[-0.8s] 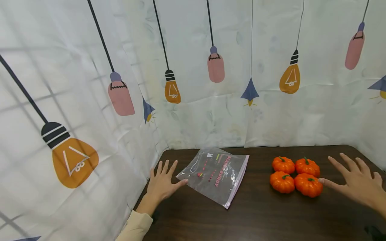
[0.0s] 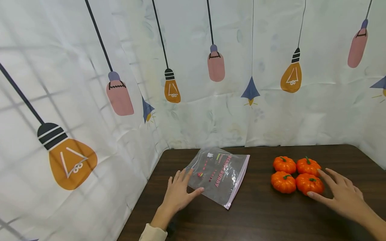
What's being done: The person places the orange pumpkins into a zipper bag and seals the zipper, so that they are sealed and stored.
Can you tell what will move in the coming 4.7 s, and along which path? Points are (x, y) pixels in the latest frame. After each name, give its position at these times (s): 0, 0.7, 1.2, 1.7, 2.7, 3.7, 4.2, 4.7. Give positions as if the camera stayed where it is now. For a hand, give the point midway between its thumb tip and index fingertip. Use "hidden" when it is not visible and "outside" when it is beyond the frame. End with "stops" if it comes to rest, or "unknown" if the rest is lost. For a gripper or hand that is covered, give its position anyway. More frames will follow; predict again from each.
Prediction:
clear zipper bag with pink print: (217, 174) (217, 174) (217, 174) (217, 174) (215, 172) (215, 165) stops
small orange pumpkin: (309, 184) (309, 184) (309, 184) (309, 184) (311, 183) (263, 169) (252, 173) (248, 172)
left hand: (192, 181) (211, 182) (224, 193) (227, 197) (223, 200) (217, 187) (217, 185) (219, 183)
right hand: (312, 180) (306, 184) (307, 184) (307, 184) (309, 183) (261, 170) (248, 174) (243, 173)

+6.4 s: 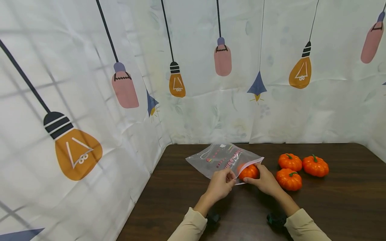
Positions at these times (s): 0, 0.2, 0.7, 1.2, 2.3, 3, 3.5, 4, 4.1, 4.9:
small orange pumpkin: (247, 172) (248, 171) (246, 168) (243, 167) (240, 166) stops
right hand: (244, 172) (245, 172) (250, 173) (247, 174) (262, 162) (286, 168) (290, 173) (289, 177) stops

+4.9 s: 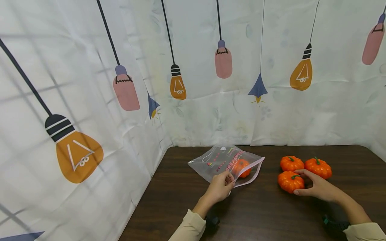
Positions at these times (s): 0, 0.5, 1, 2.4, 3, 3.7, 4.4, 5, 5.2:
small orange pumpkin: (291, 182) (291, 182) (290, 183) (284, 174) (278, 175) (264, 181) (254, 182) (248, 180) (247, 180)
right hand: (292, 182) (291, 183) (290, 182) (285, 174) (278, 175) (264, 181) (253, 182) (246, 180) (246, 180)

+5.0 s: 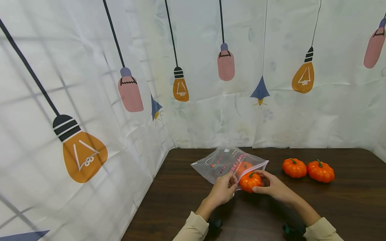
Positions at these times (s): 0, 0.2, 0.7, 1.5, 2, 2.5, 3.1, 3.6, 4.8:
small orange pumpkin: (250, 181) (250, 181) (249, 180) (248, 180) (245, 180) (242, 180) stops
right hand: (249, 182) (248, 181) (247, 181) (246, 181) (245, 181) (244, 183) (245, 182) (258, 173) (294, 161)

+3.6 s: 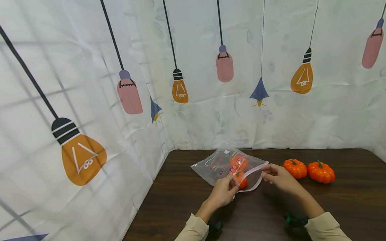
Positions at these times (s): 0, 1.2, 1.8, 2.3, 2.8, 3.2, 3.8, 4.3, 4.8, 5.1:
small orange pumpkin: (295, 168) (295, 168) (293, 168) (289, 171) (286, 172) (286, 172) (287, 173) (289, 172) (286, 171) (284, 171)
right hand: (257, 174) (294, 162) (290, 166) (287, 171) (285, 173) (285, 174) (286, 175) (288, 173) (286, 172) (284, 171)

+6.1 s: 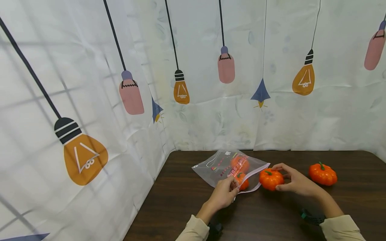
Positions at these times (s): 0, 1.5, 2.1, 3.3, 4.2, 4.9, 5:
small orange pumpkin: (271, 179) (256, 184) (253, 184) (246, 180) (241, 179) stops
right hand: (270, 179) (256, 184) (252, 185) (250, 186) (247, 186) (262, 176) (264, 174)

